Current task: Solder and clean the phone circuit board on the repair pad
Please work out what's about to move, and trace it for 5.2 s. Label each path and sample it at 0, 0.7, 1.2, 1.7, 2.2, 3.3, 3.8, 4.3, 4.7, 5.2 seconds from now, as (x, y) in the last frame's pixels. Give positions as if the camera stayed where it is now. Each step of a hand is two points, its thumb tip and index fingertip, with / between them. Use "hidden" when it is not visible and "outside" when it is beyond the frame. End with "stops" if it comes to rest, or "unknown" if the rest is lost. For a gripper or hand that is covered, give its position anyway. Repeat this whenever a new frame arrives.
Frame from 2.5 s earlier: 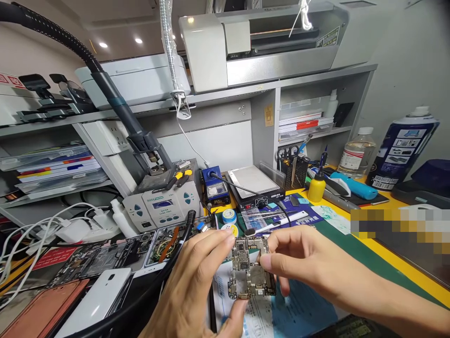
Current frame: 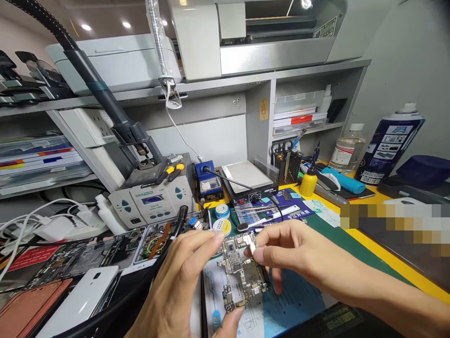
left hand: (222, 289)/(222, 239) (223, 289)/(222, 240) (220, 287)/(223, 237) (238, 310)/(219, 233) (224, 285)/(221, 236) unknown
right hand: (249, 259)/(258, 268) (247, 256)/(258, 269) (248, 261)/(259, 272) (249, 260)/(261, 273) (249, 262)/(259, 275) (249, 264)/(265, 282) (267, 248)/(261, 264) (268, 249)/(263, 260) (266, 248)/(264, 262) (265, 248)/(259, 259)

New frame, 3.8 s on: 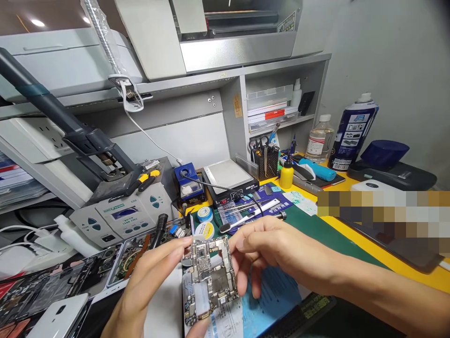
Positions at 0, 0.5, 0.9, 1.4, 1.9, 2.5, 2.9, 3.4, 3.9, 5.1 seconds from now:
phone circuit board: (210, 278) (212, 278) (210, 277) (211, 280) (210, 283) (209, 280) (211, 280) (208, 276) (163, 239) (188, 260)
left hand: (190, 290)/(183, 240) (191, 293)/(182, 243) (191, 294)/(181, 236) (193, 291)/(185, 240) (188, 293)/(182, 251) (193, 299)/(183, 255) (194, 300)/(186, 257) (194, 293)/(184, 241) (127, 251)/(170, 244) (169, 289)/(160, 232)
right hand: (238, 251)/(233, 269) (239, 252)/(234, 265) (237, 251)/(235, 268) (236, 252)/(230, 264) (237, 255)/(232, 268) (235, 261)/(231, 274) (222, 283)/(226, 280) (216, 257)/(229, 274) (228, 235)/(224, 246) (221, 244)/(237, 265)

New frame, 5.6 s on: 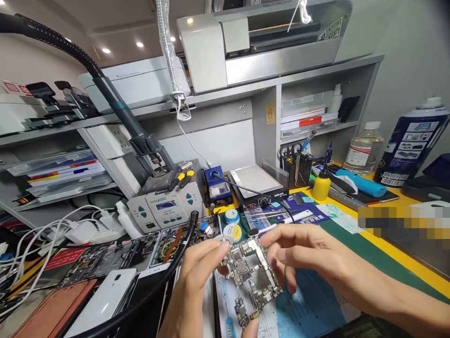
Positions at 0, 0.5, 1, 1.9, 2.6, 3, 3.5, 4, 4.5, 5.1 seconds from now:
left hand: (240, 300)/(226, 243) (260, 321)/(234, 252) unknown
right hand: (273, 254)/(262, 254) (264, 276)/(272, 274) (264, 284)/(278, 277) (271, 266)/(272, 280) (272, 266)/(271, 278) (273, 264)/(268, 273) (269, 266)/(270, 274) (268, 265)/(268, 277) (266, 263)/(269, 277) (265, 257)/(275, 275)

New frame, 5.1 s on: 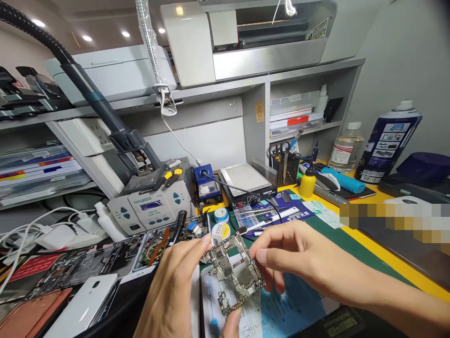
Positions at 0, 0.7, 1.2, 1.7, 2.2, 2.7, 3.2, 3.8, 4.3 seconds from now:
phone circuit board: (235, 272) (230, 269) (229, 267) (252, 300) (260, 312) (262, 316) (263, 319) (267, 325) (265, 324)
left hand: (216, 279)/(206, 234) (221, 285)/(201, 233) (203, 266)/(208, 234) (235, 320)/(223, 235) (213, 285)/(234, 245) (210, 282)/(232, 247) (208, 273)/(235, 248) (214, 302)/(239, 253) (239, 336)/(238, 249)
right hand: (248, 257)/(259, 274) (252, 248)/(259, 263) (256, 247)/(268, 249) (257, 248)/(256, 261) (266, 276)/(264, 283) (268, 281)/(252, 285) (265, 275)/(265, 286) (256, 294)/(265, 303) (244, 294)/(266, 308)

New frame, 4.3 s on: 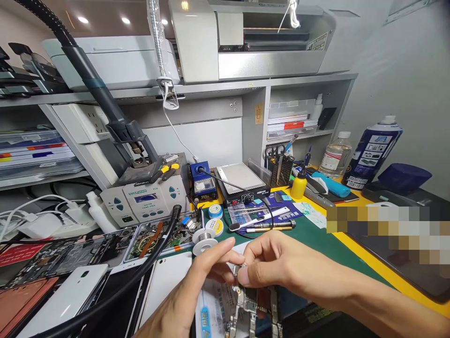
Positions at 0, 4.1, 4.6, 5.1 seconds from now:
phone circuit board: (255, 305) (227, 255) (224, 252) (222, 252)
right hand: (236, 280)/(256, 292) (250, 248)/(256, 260) (248, 255)/(252, 262) (244, 270)/(249, 260)

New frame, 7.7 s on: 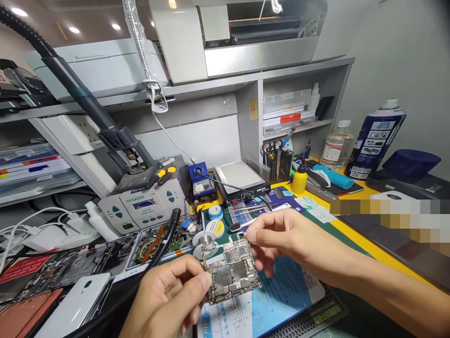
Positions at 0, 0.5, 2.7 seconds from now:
phone circuit board: (231, 269) (232, 270) (225, 256)

